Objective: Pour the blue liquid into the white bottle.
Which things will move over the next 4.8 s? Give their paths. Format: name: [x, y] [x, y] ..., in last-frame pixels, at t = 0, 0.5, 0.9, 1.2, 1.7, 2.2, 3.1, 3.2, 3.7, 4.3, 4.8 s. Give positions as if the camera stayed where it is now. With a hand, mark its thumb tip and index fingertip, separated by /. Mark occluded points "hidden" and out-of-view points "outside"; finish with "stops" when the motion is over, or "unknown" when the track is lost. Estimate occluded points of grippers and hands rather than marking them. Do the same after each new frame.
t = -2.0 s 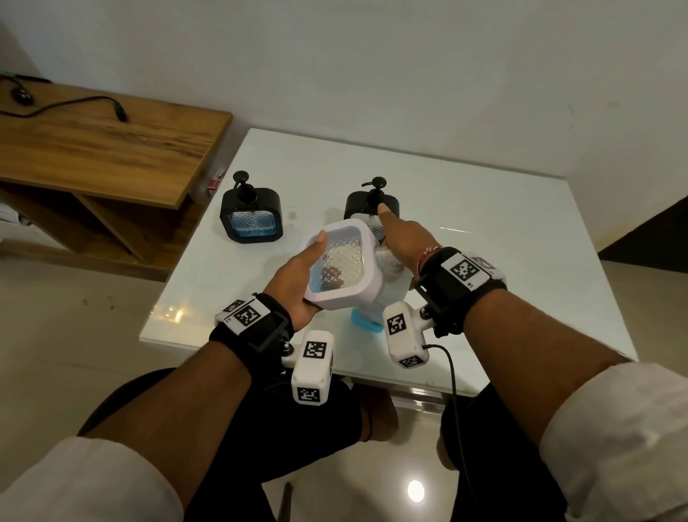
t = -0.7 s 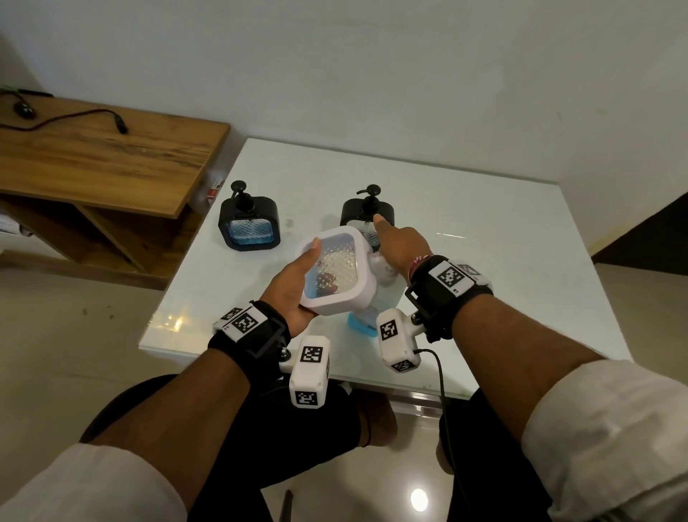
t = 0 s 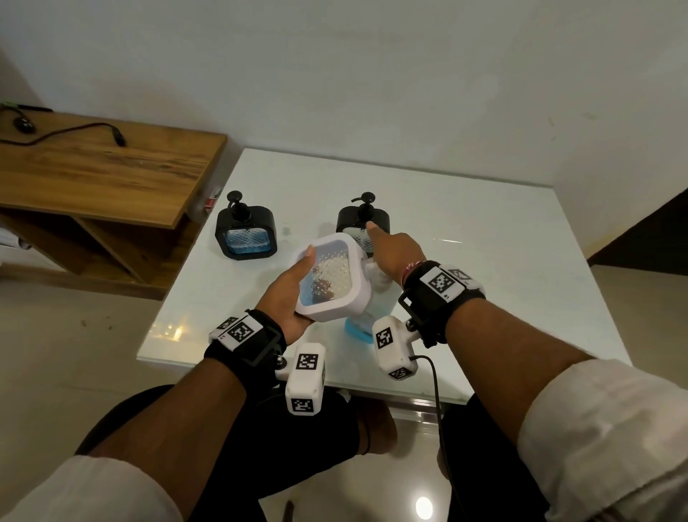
right hand: [370, 222]/[375, 248] [370, 223]/[377, 245] [373, 219]/[376, 247] [372, 224]/[379, 248] [371, 223]/[378, 249] [374, 218]/[376, 249] [383, 220]/[378, 246] [384, 228]/[383, 247] [370, 228]/[375, 248] [367, 224]/[368, 248] [368, 221]/[366, 243]

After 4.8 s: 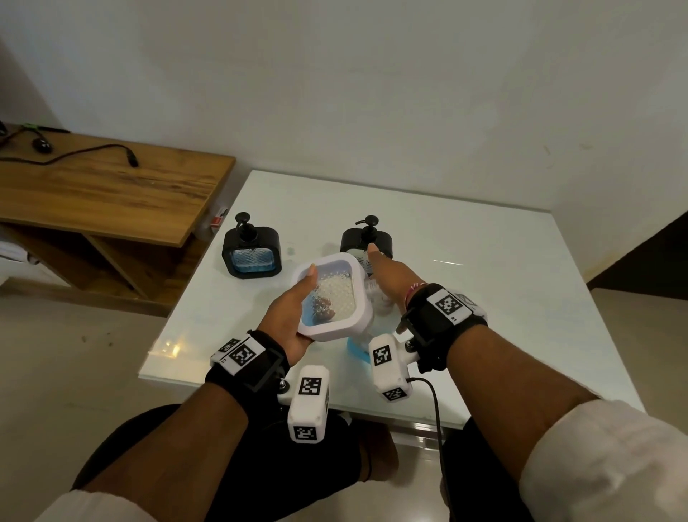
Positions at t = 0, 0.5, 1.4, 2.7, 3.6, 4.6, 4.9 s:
left hand: [316, 269]/[331, 274] [312, 273]/[325, 280] [313, 273]/[325, 279] [312, 273]/[326, 281] [314, 273]/[327, 280] [327, 280]/[332, 286] [331, 283]/[330, 288]
right hand: [372, 243]/[370, 264] [374, 245]/[375, 269] [364, 252]/[367, 268] [364, 253]/[367, 268] [363, 248]/[360, 267] [367, 253]/[365, 279] [370, 253]/[369, 284]

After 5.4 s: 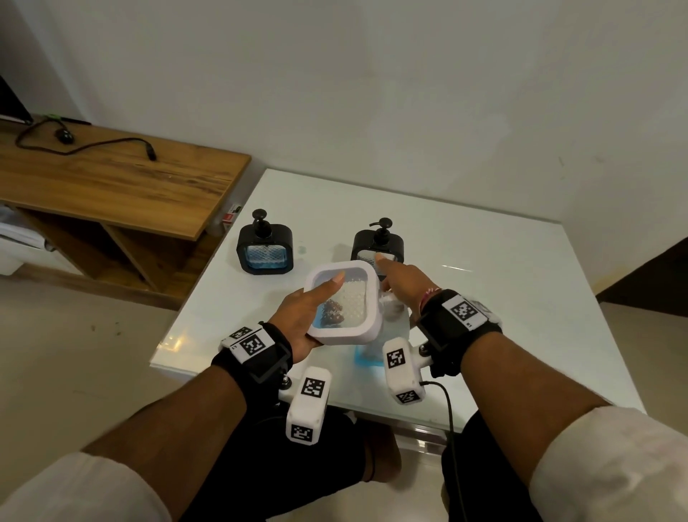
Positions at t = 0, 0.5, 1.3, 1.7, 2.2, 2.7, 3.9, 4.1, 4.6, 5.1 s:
white square dispenser bottle: [344, 302] [336, 292] [336, 292] [337, 291] [332, 286] [332, 289] [333, 296] [335, 297] stops
left hand: [345, 279]/[342, 283] [335, 271]/[333, 275] [336, 270]/[332, 276] [336, 268]/[330, 275] [332, 266]/[328, 271] [333, 268]/[327, 273] [333, 273]/[327, 280] [336, 274]/[331, 281] [344, 273]/[339, 279] [340, 275]/[337, 280]
right hand: [379, 257]/[378, 281] [374, 250]/[374, 284] [372, 294]/[372, 301] [369, 298]/[368, 301] [398, 246]/[385, 273] [376, 313]/[384, 292] [385, 289]/[380, 288] [400, 241]/[391, 276] [395, 259]/[387, 275] [386, 260]/[384, 277]

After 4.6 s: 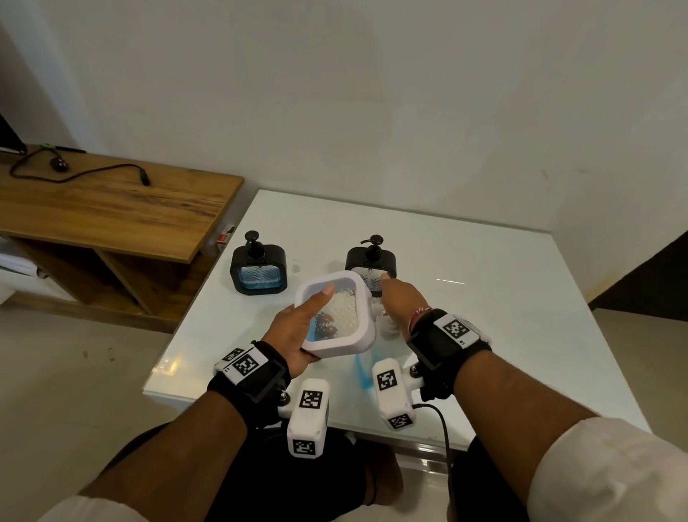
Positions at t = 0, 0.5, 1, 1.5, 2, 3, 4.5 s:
right hand: [387, 276]/[380, 291] [378, 277]/[377, 293] [377, 274]/[379, 294] [377, 276]/[382, 297] [375, 270]/[379, 292] stops

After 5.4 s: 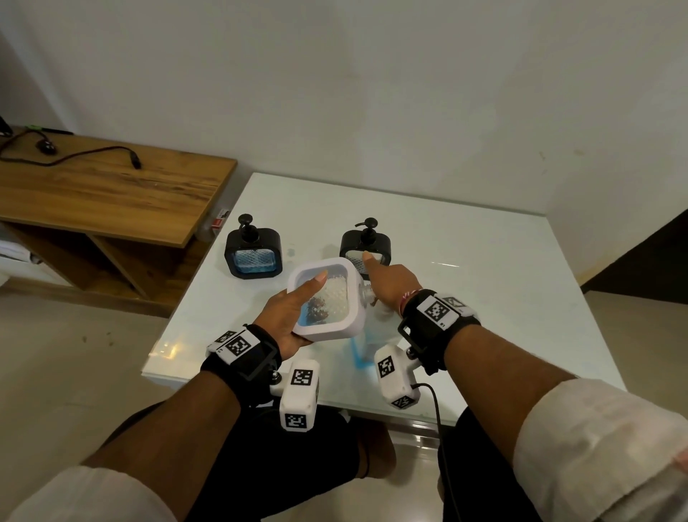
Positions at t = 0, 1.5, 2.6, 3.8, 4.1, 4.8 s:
right hand: [369, 251]/[372, 290] [368, 246]/[370, 275] stops

